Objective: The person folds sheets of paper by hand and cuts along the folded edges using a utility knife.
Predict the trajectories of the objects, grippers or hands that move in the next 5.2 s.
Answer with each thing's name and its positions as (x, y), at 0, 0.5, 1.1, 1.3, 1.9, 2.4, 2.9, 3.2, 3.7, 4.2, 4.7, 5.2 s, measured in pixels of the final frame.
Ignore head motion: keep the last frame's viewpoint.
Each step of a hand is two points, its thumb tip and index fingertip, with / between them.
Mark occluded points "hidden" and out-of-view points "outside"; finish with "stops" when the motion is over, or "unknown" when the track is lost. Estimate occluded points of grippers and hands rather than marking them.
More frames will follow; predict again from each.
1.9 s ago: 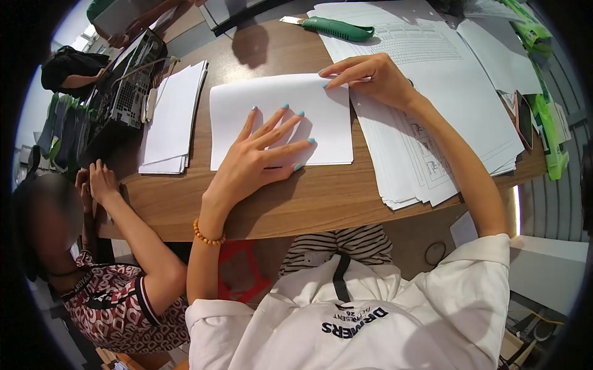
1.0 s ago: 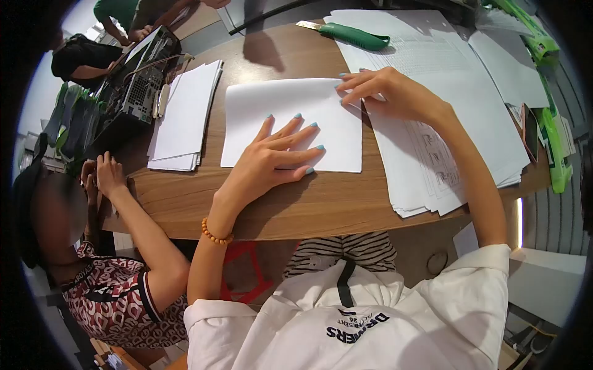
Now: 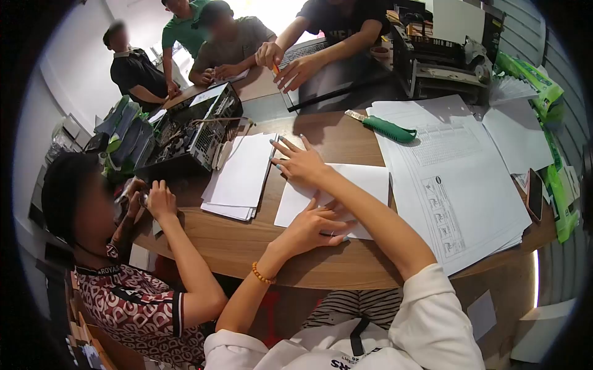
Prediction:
folded white paper sheet: (334, 198) (321, 195) (316, 189) stops
green utility knife: (385, 127) (385, 127) (376, 126) (376, 125) (376, 126) (374, 126) (379, 116) (400, 174) (406, 231) (398, 225) (386, 210) (385, 200)
left hand: (339, 240)/(352, 228) (326, 214)/(333, 217) (366, 174)/(335, 153) (370, 178)/(335, 153) (361, 180)/(330, 152) (349, 172)/(317, 147) (343, 171)/(318, 144) (327, 162)/(306, 146) (332, 171)/(306, 151) (330, 176)/(305, 156) stops
right hand: (282, 169)/(273, 159) (355, 128)/(350, 111) (384, 137)/(389, 125) (385, 137)/(390, 125) (385, 139)/(390, 126) (385, 139)/(390, 125) (389, 132)/(394, 118) (415, 188)/(417, 169) (424, 249)/(424, 224) (411, 243)/(413, 220) (403, 226)/(404, 203) (404, 215)/(403, 192)

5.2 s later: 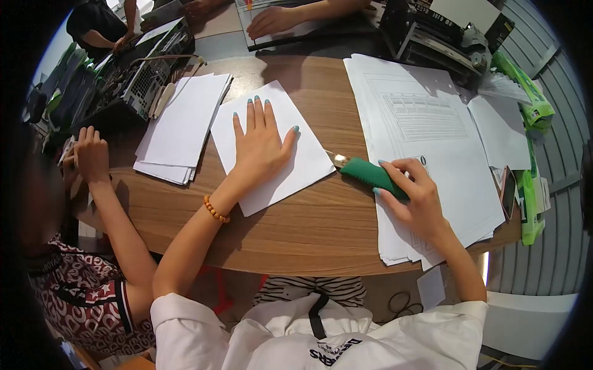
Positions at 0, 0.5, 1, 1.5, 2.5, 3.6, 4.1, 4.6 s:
folded white paper sheet: (270, 147) (270, 146) (266, 145) (268, 148) hidden (282, 94) (167, 126) (169, 122)
green utility knife: (363, 171) (349, 146) (344, 138) (346, 139) (329, 75) hidden (347, 90) (347, 90)
right hand: (384, 192)/(386, 165) (368, 163)/(367, 137) (363, 156)/(363, 132) (362, 156)/(363, 131) (338, 88)/(346, 73) (327, 96)/(324, 100) (190, 115)/(196, 125) (196, 110)/(199, 116)

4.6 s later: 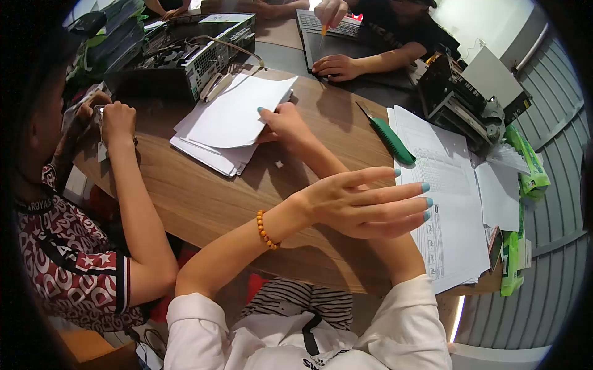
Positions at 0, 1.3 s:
folded white paper sheet: (241, 111) (258, 118)
left hand: (400, 216)/(420, 217) (381, 167)/(397, 159)
right hand: (258, 110)/(256, 117) (437, 286)/(449, 255)

